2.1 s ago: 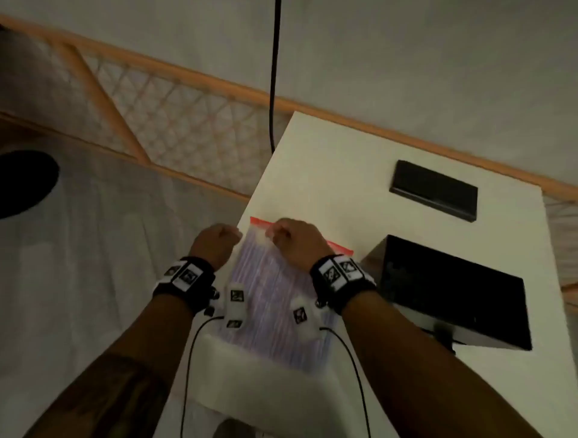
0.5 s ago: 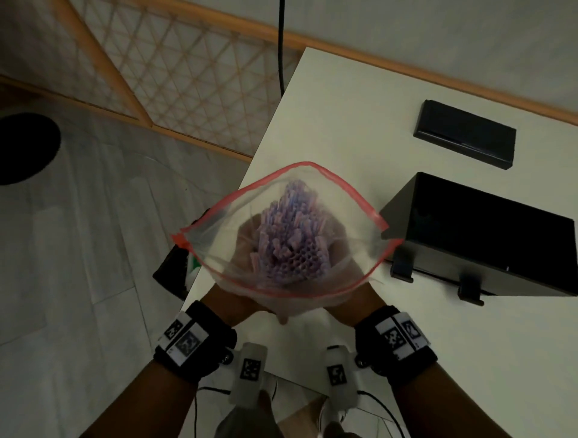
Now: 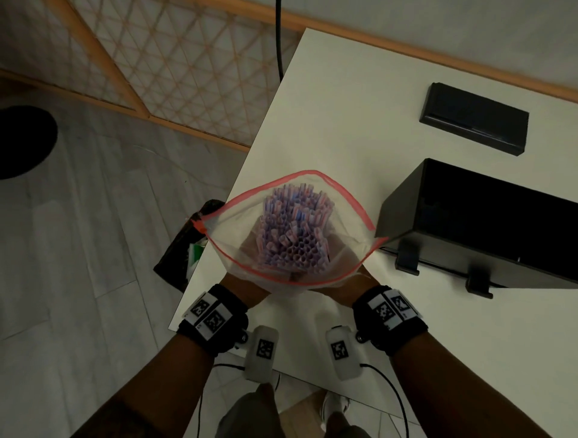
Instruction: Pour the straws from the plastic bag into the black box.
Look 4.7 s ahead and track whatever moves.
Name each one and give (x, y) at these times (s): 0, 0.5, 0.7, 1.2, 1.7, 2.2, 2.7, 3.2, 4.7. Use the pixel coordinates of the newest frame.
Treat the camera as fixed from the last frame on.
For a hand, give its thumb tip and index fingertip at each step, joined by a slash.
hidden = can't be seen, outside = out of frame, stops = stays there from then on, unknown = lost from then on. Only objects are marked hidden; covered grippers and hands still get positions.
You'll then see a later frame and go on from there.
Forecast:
clear plastic bag with red zip: hidden (300, 239) (324, 223) (464, 211) (524, 206) (523, 197) (505, 201) (519, 204) (510, 199)
bundle of pink and blue straws: hidden (310, 215) (341, 206) (451, 193) (506, 202) (511, 203) (502, 206) (516, 211) (535, 202)

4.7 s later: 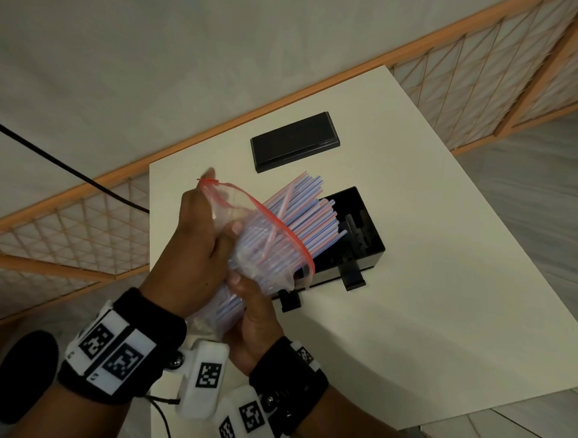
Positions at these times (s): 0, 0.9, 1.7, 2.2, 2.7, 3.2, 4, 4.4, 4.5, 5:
clear plastic bag with red zip: (255, 253) (260, 240) (277, 242) (295, 227) (290, 231) (270, 242) (185, 268) (117, 284) (93, 301) (160, 305)
bundle of pink and blue straws: (278, 238) (289, 230) (285, 239) (302, 234) (305, 236) (303, 238) (295, 242) stops
left hand: (238, 219)/(219, 175) (253, 204)/(267, 225) (266, 210)/(265, 233) (283, 194)/(270, 212) (285, 191)/(266, 188) (270, 191)/(243, 176) (157, 209)/(174, 207) unknown
right hand: (221, 276)/(210, 262) (221, 258)/(226, 231) (231, 237)/(226, 231) (280, 238)/(252, 235) (272, 244)/(217, 248) (227, 254)/(176, 269) (110, 309)/(97, 309) (27, 396)/(71, 343) (63, 376)/(89, 341) (229, 282)/(230, 290)

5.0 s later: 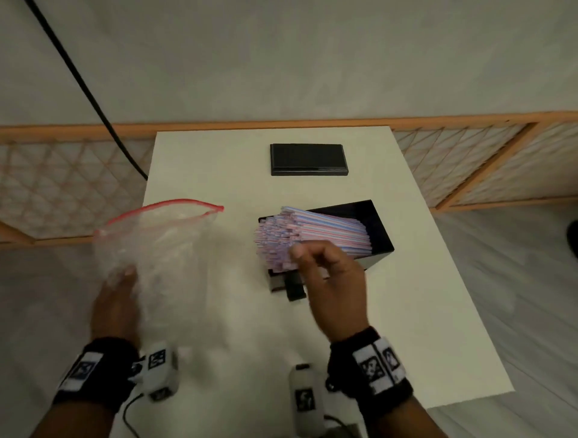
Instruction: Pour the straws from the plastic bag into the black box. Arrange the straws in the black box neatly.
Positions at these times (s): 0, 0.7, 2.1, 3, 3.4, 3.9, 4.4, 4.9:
clear plastic bag with red zip: (164, 269) (218, 266) (207, 279) stops
bundle of pink and blue straws: (312, 237) (312, 237) (325, 253) (323, 255) (325, 256) (324, 255) (326, 252) (328, 254)
open black box: (327, 243) (313, 248) (336, 260) stops
left hand: (132, 271)/(135, 264) (214, 221)/(217, 218) (286, 226)/(301, 222) (281, 227)/(289, 222) (292, 241)/(285, 226) (292, 242)/(288, 224) (291, 243)/(284, 223) (294, 242)/(291, 225)
right hand: (295, 250)/(293, 257) (363, 267)/(359, 259) (315, 289)/(312, 230) (319, 296)/(312, 240) (321, 295)/(316, 243) (316, 293)/(312, 238) (312, 289)/(321, 233) (312, 293)/(311, 243)

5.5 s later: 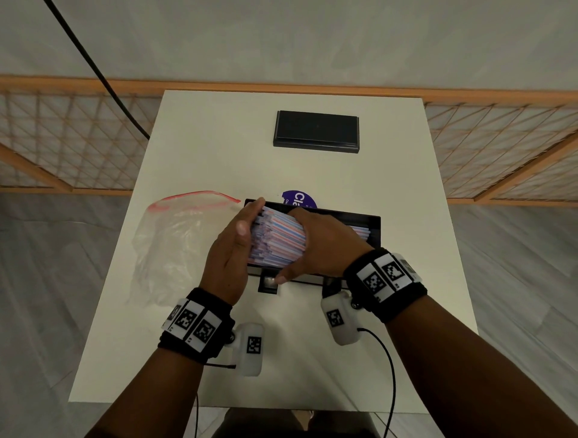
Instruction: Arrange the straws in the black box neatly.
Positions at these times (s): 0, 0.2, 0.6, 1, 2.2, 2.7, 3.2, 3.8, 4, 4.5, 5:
bundle of pink and blue straws: (303, 238) (307, 238) (308, 239) (310, 240) (311, 242) (312, 245) stops
left hand: (240, 222)/(259, 203) (241, 224)/(254, 198) (241, 227)/(255, 202) (246, 224)/(260, 202) (245, 230)/(253, 201) (246, 238)/(248, 210) (251, 246)/(258, 214) (252, 244)/(252, 210) (252, 246)/(257, 214) (250, 252)/(250, 220) (249, 249)/(246, 216)
right hand: (278, 281)/(285, 225) (274, 280)/(284, 220) (270, 279)/(288, 209) (271, 281)/(286, 227) (270, 281)/(275, 226) (263, 282)/(277, 216) (272, 290)/(282, 235) (266, 293)/(271, 244) (268, 291)/(272, 247) (267, 283)/(270, 233) (268, 288)/(277, 221)

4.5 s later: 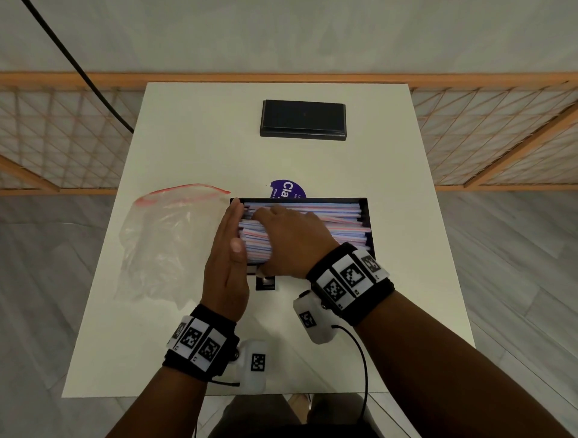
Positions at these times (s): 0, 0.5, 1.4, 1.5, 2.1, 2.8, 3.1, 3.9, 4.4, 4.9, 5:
left hand: (235, 237)/(236, 208) (235, 234)/(232, 204) (255, 232)/(255, 204) (261, 232)/(255, 204) (255, 231)/(255, 206) (246, 236)/(248, 209) (243, 239)/(248, 211) (245, 238)/(247, 214) (263, 225)/(258, 197) (266, 219)/(271, 200) (266, 221)/(269, 200)
right hand: (255, 270)/(257, 220) (257, 274)/(264, 207) (248, 274)/(255, 242) (246, 267)/(254, 248) (256, 278)/(257, 253) (257, 278)/(247, 232) (255, 278)/(247, 232) (258, 273)/(262, 220) (261, 284)/(269, 247) (252, 294)/(260, 265) (250, 293)/(260, 269)

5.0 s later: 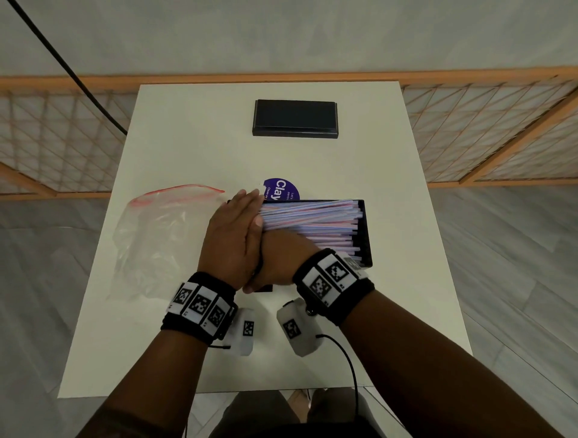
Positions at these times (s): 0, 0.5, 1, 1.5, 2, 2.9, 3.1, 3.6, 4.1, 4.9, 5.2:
bundle of pink and blue straws: (302, 228) (303, 225) (306, 227) (307, 229) (295, 236) (297, 240) (297, 240) (296, 230) (295, 236) (299, 230) (298, 228)
left hand: (256, 217)/(260, 197) (255, 219)/(259, 198) (256, 218)/(263, 199) (251, 224)/(266, 204) (252, 241)/(266, 223) (254, 258)/(267, 224) (263, 257)/(275, 218) (298, 257)/(277, 212) (274, 241)/(269, 223) (272, 231)/(274, 208) (272, 230)/(274, 206)
right hand: (242, 289)/(253, 265) (247, 291)/(259, 264) (248, 281)/(261, 243) (247, 289)/(263, 242) (296, 243)/(311, 212) (330, 256)/(323, 227) (325, 256)/(320, 219) (312, 251)/(309, 214) (309, 236)/(303, 215) (264, 282)/(275, 243) (264, 280)/(263, 241)

